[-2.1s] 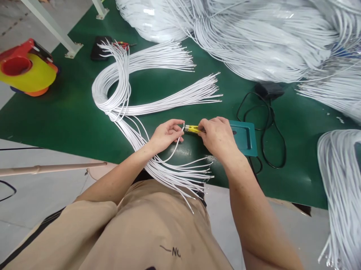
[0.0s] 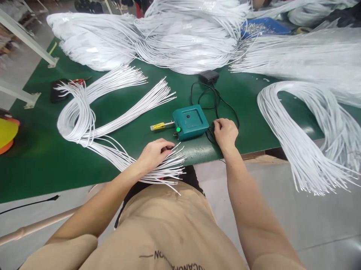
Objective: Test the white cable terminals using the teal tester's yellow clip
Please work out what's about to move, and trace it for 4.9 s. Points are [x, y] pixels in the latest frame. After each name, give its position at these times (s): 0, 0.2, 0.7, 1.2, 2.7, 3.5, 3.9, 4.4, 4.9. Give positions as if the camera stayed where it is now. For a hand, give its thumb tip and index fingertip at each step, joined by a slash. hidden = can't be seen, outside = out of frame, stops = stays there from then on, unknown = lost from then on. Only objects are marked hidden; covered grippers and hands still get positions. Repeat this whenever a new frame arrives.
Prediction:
looped bundle of white cables: [99, 149] [99, 149] [99, 149] [99, 149] [99, 149] [99, 149] [99, 149] [99, 147] [89, 144]
left hand: [171, 150]/[175, 147] [172, 148]/[176, 144] [152, 141]/[152, 136] [149, 141]/[149, 137] [151, 132]/[149, 123] [149, 133]/[148, 125] [144, 139]/[143, 135] [137, 187]/[141, 154] [119, 163]/[123, 168]
right hand: [217, 122]/[214, 123] [218, 119]/[215, 122] [159, 128]/[153, 129] [150, 132]/[147, 131] [163, 123]/[162, 124] [171, 115]/[171, 108] [209, 108]/[209, 104] [218, 123]/[219, 120] [219, 121]/[218, 118]

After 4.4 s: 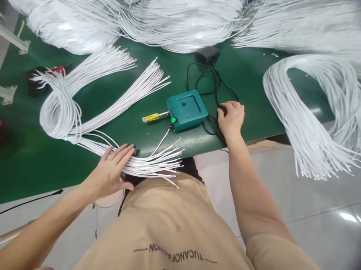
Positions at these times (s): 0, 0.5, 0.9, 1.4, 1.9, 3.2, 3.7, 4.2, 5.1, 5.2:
looped bundle of white cables: [89, 144] [83, 142] [65, 115] [77, 116] [76, 122] stops
long bundle of white cables: [116, 110] [116, 110] [116, 110] [116, 110] [117, 102] [121, 111] [97, 100] [102, 111] [112, 131] [112, 129]
teal tester box: [187, 110] [187, 110] [187, 110] [187, 110] [187, 110] [187, 110] [187, 110] [187, 110] [180, 93] [178, 89]
yellow test clip: [151, 118] [151, 118] [151, 118] [151, 118] [151, 118] [151, 118] [151, 118] [151, 111] [150, 99] [144, 99]
left hand: [135, 182]/[136, 149] [112, 160]/[118, 164] [7, 65]/[12, 72] [67, 79]/[34, 63] [126, 103]/[118, 92] [127, 117]/[128, 113] [117, 108]/[120, 107] unknown
right hand: [220, 109]/[220, 106] [221, 107]/[220, 104] [222, 105]/[222, 104] [223, 105]/[224, 104] [223, 107]/[223, 104] [223, 107]/[224, 104] [224, 106]/[224, 104] [225, 105]/[225, 104] [174, 107]/[163, 86] [157, 97]/[151, 83]

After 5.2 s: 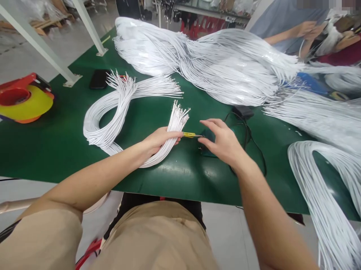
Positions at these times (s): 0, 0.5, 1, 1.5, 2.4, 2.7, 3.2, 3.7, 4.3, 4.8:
single white cable: hidden [174, 138] [175, 138] [172, 140] [173, 143] [175, 145] [175, 145] [174, 148] [168, 153] [166, 154]
left hand: [184, 133]/[181, 133] [180, 130]/[178, 127] [183, 132]/[181, 127] [181, 132]/[178, 129] [181, 135]/[179, 130] [182, 138]/[183, 132] [182, 136]/[180, 130] [181, 135]/[182, 125] [179, 134]/[180, 125] [180, 138]/[180, 129]
right hand: [201, 138]/[199, 124] [182, 123]/[184, 126] [182, 125]/[184, 128] [182, 125]/[184, 128] [186, 125]/[184, 129] [189, 120]/[184, 130] [190, 121]/[183, 127] [184, 126]/[182, 130] [192, 134]/[190, 132] [194, 136]/[192, 136]

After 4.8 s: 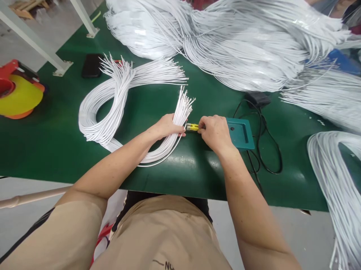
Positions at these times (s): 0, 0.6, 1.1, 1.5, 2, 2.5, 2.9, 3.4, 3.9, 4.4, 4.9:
single white cable: [171, 151] [171, 151] [166, 158] [165, 156] [159, 176] [167, 178] stops
single white cable: hidden hidden hidden hidden hidden [174, 149] [176, 153] [176, 153] [177, 154] stops
right hand: [202, 129]/[200, 129] [213, 123]/[216, 114] [181, 143]/[175, 141] [179, 145]/[178, 145] [171, 163]/[178, 169] [188, 115]/[190, 120] [190, 119]/[191, 124] [190, 118]/[189, 118] [193, 114]/[190, 123] [194, 118]/[189, 120] [193, 124]/[189, 131]

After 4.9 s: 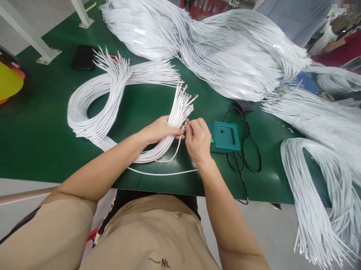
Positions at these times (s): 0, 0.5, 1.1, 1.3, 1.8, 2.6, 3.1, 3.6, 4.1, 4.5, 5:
single white cable: [174, 154] [172, 156] [173, 156] [172, 156] [173, 157] [179, 167] stops
left hand: [184, 132]/[188, 121] [183, 132]/[182, 122] [180, 135]/[181, 126] [181, 134]/[182, 125] [182, 132]/[183, 120] [185, 131]/[183, 124] [185, 131]/[182, 125] [184, 130]/[181, 125] [186, 132]/[184, 125] [185, 131]/[182, 125] [184, 134]/[188, 119]
right hand: [189, 124]/[185, 131] [195, 131]/[192, 129] [197, 128]/[194, 129] [202, 127]/[204, 119] [184, 139]/[182, 136] [188, 123]/[187, 128] [190, 118]/[191, 123] [185, 119]/[185, 123] [191, 112]/[185, 121] [192, 115]/[187, 123] [188, 123]/[187, 123]

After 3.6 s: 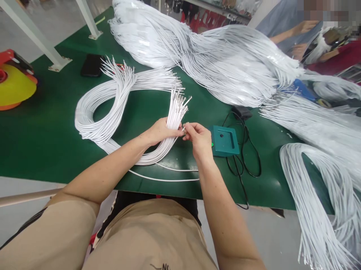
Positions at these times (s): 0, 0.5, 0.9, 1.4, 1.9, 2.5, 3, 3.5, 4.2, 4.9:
single white cable: [174, 143] [174, 145] [174, 146] [175, 149] [175, 151] [173, 151] [173, 150] [172, 151] [165, 167] [172, 170]
left hand: [185, 134]/[181, 128] [186, 135]/[185, 129] [186, 135]/[183, 129] [185, 137]/[189, 123] [185, 138]/[188, 127] [184, 136]/[183, 126] [182, 138]/[182, 128] [182, 137]/[182, 127] [183, 134]/[183, 126] [184, 134]/[181, 129]
right hand: [185, 123]/[186, 127] [192, 117]/[186, 125] [192, 119]/[188, 126] [188, 127]/[187, 127] [188, 128]/[186, 129] [197, 134]/[194, 135] [199, 133]/[195, 134] [207, 129]/[210, 121] [168, 161]/[171, 164] [188, 120]/[187, 124]

